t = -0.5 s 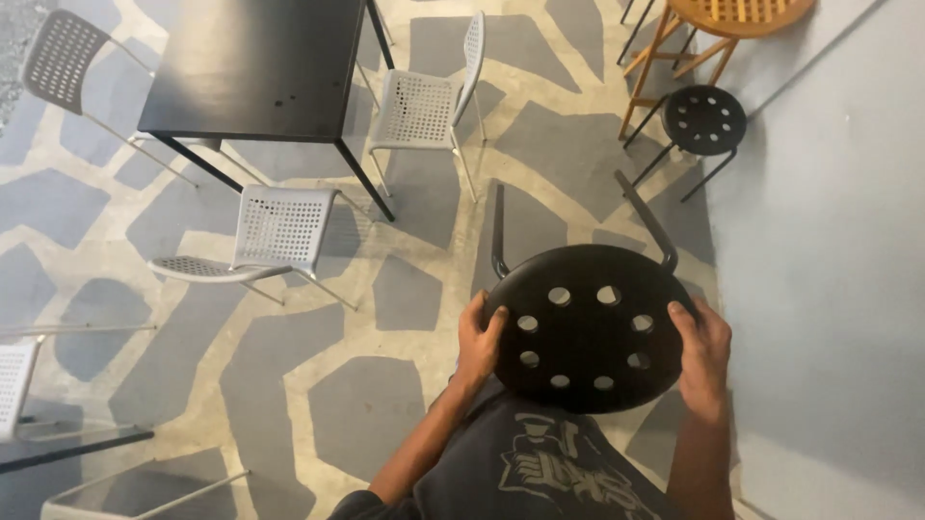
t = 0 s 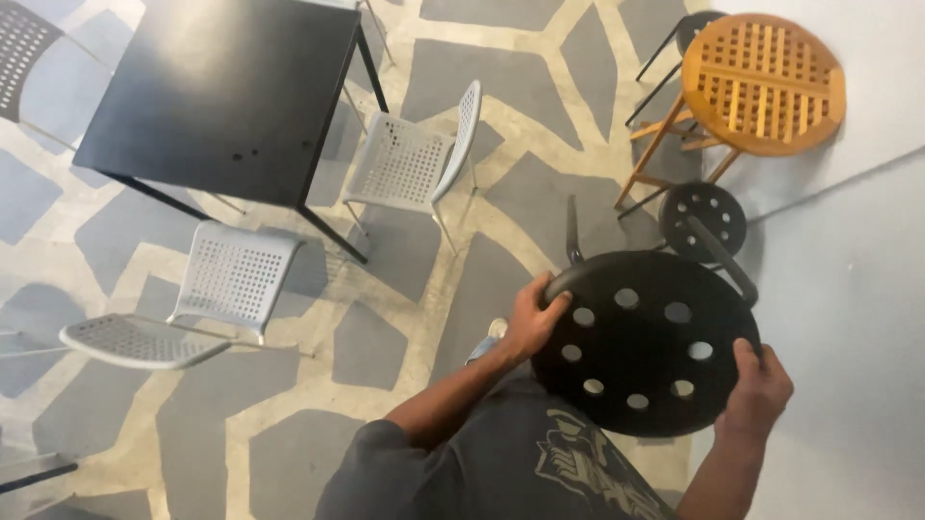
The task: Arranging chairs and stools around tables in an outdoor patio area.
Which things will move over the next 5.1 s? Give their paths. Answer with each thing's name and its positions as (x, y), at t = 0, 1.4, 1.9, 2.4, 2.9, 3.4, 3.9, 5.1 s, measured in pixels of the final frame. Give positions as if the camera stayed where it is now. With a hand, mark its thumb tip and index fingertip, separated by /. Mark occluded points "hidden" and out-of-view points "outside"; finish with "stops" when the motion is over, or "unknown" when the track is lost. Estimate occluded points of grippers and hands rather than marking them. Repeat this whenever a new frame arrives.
black round stool with holes in the seat: (643, 344) outside outside outside outside outside outside outside
left hand: (568, 292)/(552, 301) outside outside outside outside outside outside outside
right hand: (741, 343)/(739, 368) outside outside outside outside outside outside outside

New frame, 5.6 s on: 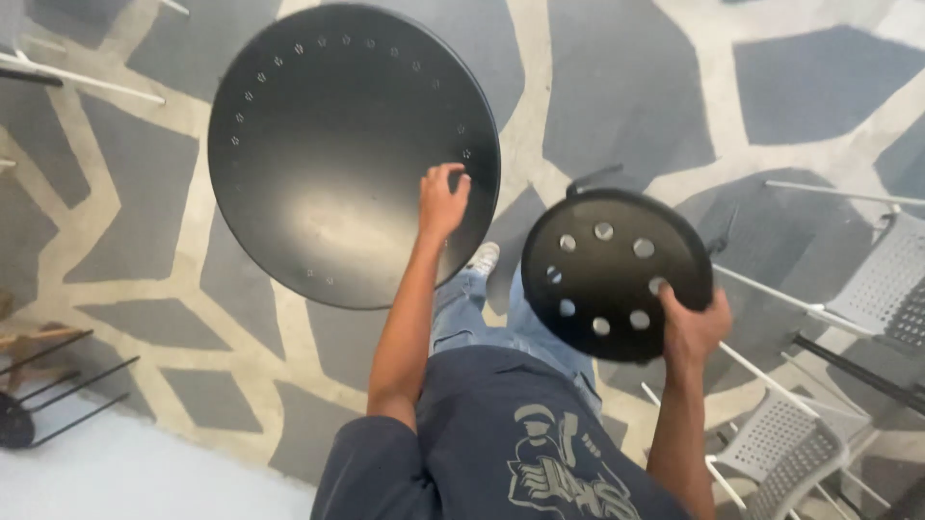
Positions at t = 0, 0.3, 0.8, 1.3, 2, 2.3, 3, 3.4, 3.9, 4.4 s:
black round stool with holes in the seat: (616, 274) (592, 198) (528, 153) (502, 132) (508, 127) (516, 127) (520, 115) (530, 117) stops
left hand: (465, 178)/(462, 167) (449, 129)/(430, 104) (457, 113)/(432, 89) (462, 99)/(438, 79) (466, 93)/(441, 76) (467, 95)/(442, 76) (469, 96)/(445, 75) (483, 114)/(445, 77) (444, 292)/(453, 281) outside/(263, 495)
right hand: (656, 280)/(686, 290) (625, 178)/(647, 177) (556, 125)/(574, 124) (530, 98)/(536, 98) (542, 93)/(545, 92) (547, 93)/(552, 91) (555, 80)/(575, 61) (578, 142)/(583, 130) (503, 225)/(495, 219) (269, 444)/(267, 435)

